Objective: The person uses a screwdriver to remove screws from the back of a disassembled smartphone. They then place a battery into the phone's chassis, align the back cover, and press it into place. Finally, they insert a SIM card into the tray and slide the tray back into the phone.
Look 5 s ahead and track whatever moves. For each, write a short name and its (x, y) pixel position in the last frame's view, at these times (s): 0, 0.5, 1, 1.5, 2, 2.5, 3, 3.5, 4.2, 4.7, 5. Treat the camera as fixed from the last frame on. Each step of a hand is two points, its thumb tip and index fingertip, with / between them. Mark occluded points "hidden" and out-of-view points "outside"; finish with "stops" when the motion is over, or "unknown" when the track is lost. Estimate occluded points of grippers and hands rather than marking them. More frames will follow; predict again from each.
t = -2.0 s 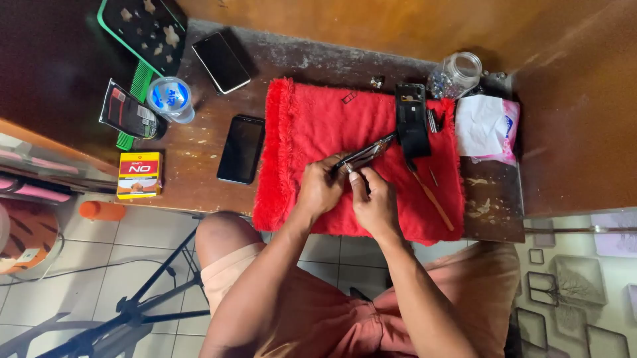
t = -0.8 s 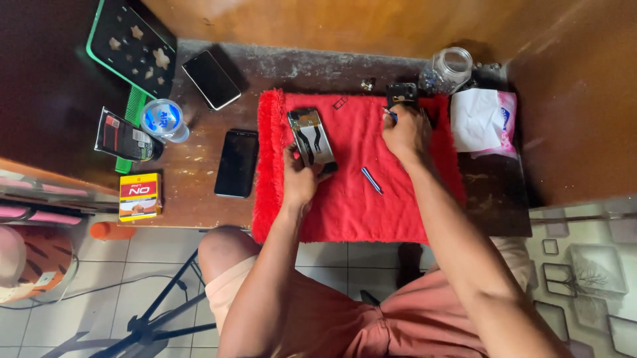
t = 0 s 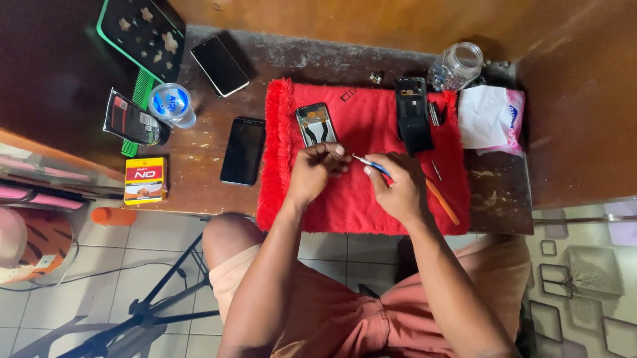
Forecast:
disassembled smartphone chassis: (317, 131) (317, 131) (317, 131) (317, 131) (317, 131) (321, 135) (321, 121) (340, 99) (367, 107) (368, 109) (365, 111)
blue-handled screwdriver: (374, 167) (373, 170) (368, 174) (364, 176) (369, 176) (382, 173) (381, 178) (378, 168) stops
left hand: (344, 148)/(347, 151) (353, 155)/(351, 153) (343, 153)/(348, 148) (342, 157)/(347, 152) (349, 161)/(352, 156) (330, 143)/(301, 135) (333, 154)/(308, 127) (334, 136)/(320, 118) (358, 152)/(339, 120) (359, 153)/(341, 120) (359, 151)/(327, 111)
right hand: (365, 166)/(362, 161) (363, 168)/(359, 162) (360, 172)/(359, 164) (352, 173)/(352, 169) (364, 175)/(364, 164) (375, 172)/(384, 167) (376, 177)/(385, 174) (370, 169)/(380, 162) (363, 162)/(368, 158) stops

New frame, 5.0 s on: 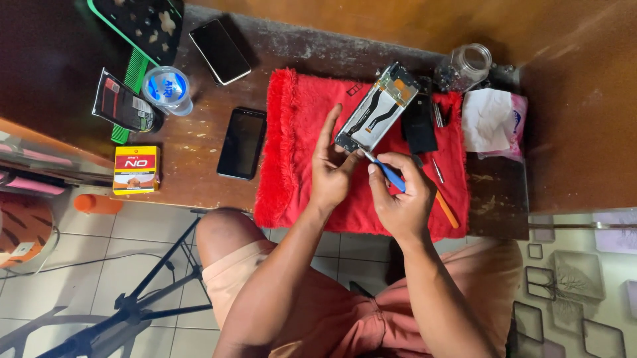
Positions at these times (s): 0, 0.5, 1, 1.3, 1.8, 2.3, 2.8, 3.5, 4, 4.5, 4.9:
disassembled smartphone chassis: (377, 110) (361, 149) (359, 149) (359, 149) (359, 149) (359, 149) (359, 149) (353, 150) (350, 152) (343, 156) (345, 155)
blue-handled screwdriver: (384, 170) (391, 174) (383, 176) (380, 177) (384, 177) (386, 177) (380, 176) (393, 161) (370, 150) (346, 138) (345, 139)
left hand: (366, 151)/(335, 107) (340, 163)/(339, 135) (357, 152)/(358, 150) (357, 152)/(358, 153) (356, 151)/(362, 150) (356, 152)/(361, 150) (351, 151)/(357, 150) (340, 147)/(347, 154) (337, 186)/(316, 141) (328, 182)/(319, 142) (327, 181)/(319, 143)
right hand: (375, 164)/(381, 160) (380, 171)/(388, 166) (373, 172)/(380, 167) (370, 172)/(378, 167) (372, 172)/(378, 167) (378, 171)/(382, 167) (368, 176)/(373, 167) (387, 159)/(397, 156) (358, 151)/(365, 146) (339, 138)/(345, 134) (334, 141)/(341, 138)

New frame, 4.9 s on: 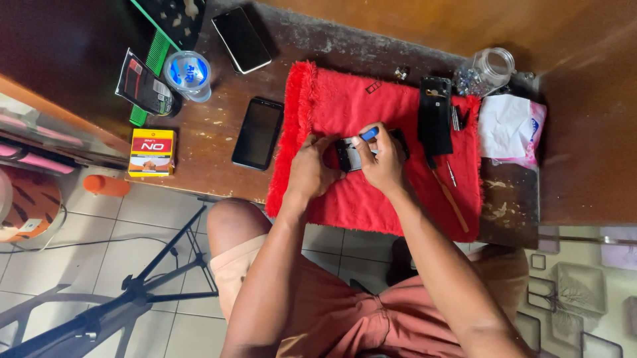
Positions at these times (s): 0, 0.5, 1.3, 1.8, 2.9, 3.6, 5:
disassembled smartphone chassis: (364, 152) (362, 153) (363, 157) (368, 160) (375, 160) stops
blue-handled screwdriver: (364, 136) (370, 134) (431, 139) (406, 130) (410, 136) (411, 134) (411, 140)
left hand: (344, 177)/(338, 138) (349, 175)/(336, 138) (354, 117)/(329, 101) (369, 127)/(368, 116) (370, 129)/(374, 132) (374, 132)/(376, 136) (378, 135)/(381, 137)
right hand: (353, 137)/(361, 134) (361, 135)/(366, 132) (439, 135)/(437, 133) (410, 126)/(411, 123) (413, 134)/(412, 129) (410, 132)/(408, 127) (404, 137)/(406, 135)

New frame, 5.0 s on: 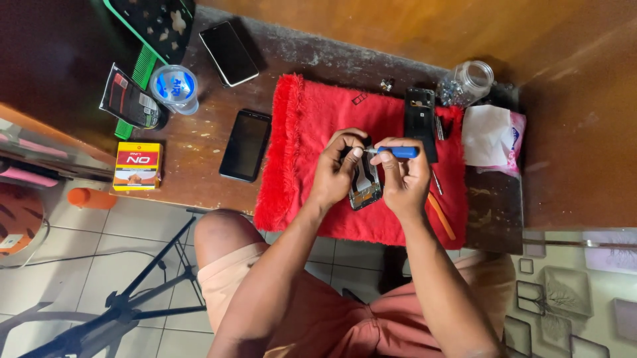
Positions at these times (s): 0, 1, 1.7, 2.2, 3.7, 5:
blue-handled screwdriver: (392, 151) (392, 155) (386, 153) (387, 158) (385, 164) (387, 171)
left hand: (361, 146)/(364, 149) (351, 157)/(345, 120) (351, 158)/(348, 119) (356, 158)/(351, 119) (359, 155)/(355, 121) (363, 158)/(358, 125)
right hand: (386, 149)/(387, 147) (382, 155)/(386, 148) (377, 152)/(382, 147) (376, 156)/(393, 147) (374, 167)/(393, 154) (377, 171)/(396, 175)

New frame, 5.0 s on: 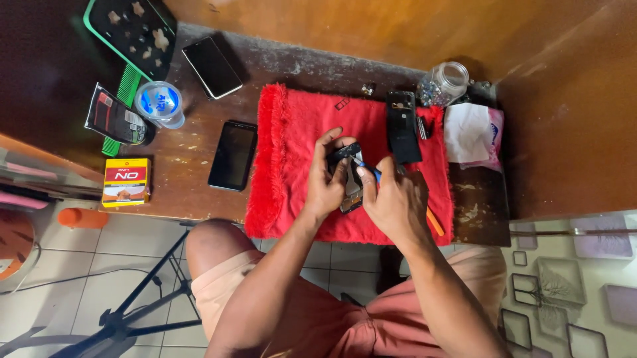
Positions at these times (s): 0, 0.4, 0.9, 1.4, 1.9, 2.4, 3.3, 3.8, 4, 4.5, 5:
left hand: (347, 160)/(340, 129) (349, 161)/(343, 130) (349, 161)/(342, 131) (351, 162)/(343, 133) (352, 162)/(343, 140) (353, 162)/(342, 148) (354, 162)/(342, 152) (356, 163)/(342, 161) (357, 163)/(344, 158) (358, 162)/(343, 161) (357, 164)/(341, 164)
right hand: (360, 172)/(379, 175) (365, 170)/(380, 175) (363, 173)/(378, 179) (365, 172)/(379, 181) (363, 175)/(378, 187) (365, 177)/(375, 187) (361, 182)/(373, 176) (367, 176)/(375, 190) (368, 175)/(378, 192) (366, 177)/(374, 192) (370, 176)/(366, 195)

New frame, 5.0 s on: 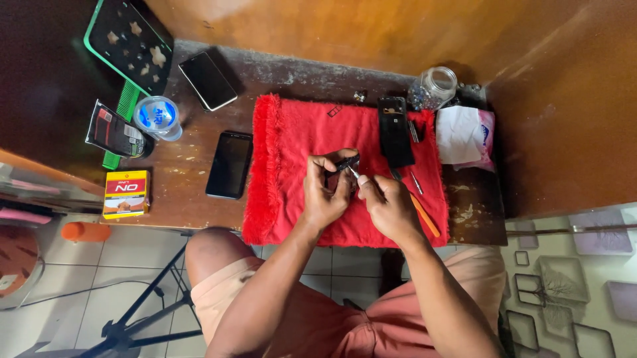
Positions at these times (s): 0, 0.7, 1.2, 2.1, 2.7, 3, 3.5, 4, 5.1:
disassembled smartphone chassis: (344, 176) (324, 176) (327, 177) (332, 184) (333, 185) (334, 185) (335, 186) (339, 188) (340, 189)
blue-handled screwdriver: (365, 182) (390, 124) (382, 122) (358, 163) (356, 163) (355, 165) (359, 167) (366, 166) (375, 170)
left hand: (349, 168)/(333, 168) (314, 152)/(304, 136) (317, 153)/(317, 134) (331, 145)/(328, 136) (331, 144)/(329, 139) (334, 147)/(331, 142) (335, 149)/(335, 145) (344, 156)/(346, 154) (345, 160)/(346, 157)
right hand: (362, 180)/(360, 198) (381, 122)/(386, 124) (377, 120)/(381, 121) (343, 161)/(349, 166) (344, 161)/(351, 166) (343, 163)/(351, 168) (350, 164)/(354, 171) (360, 168)/(366, 165) (366, 173)/(366, 165)

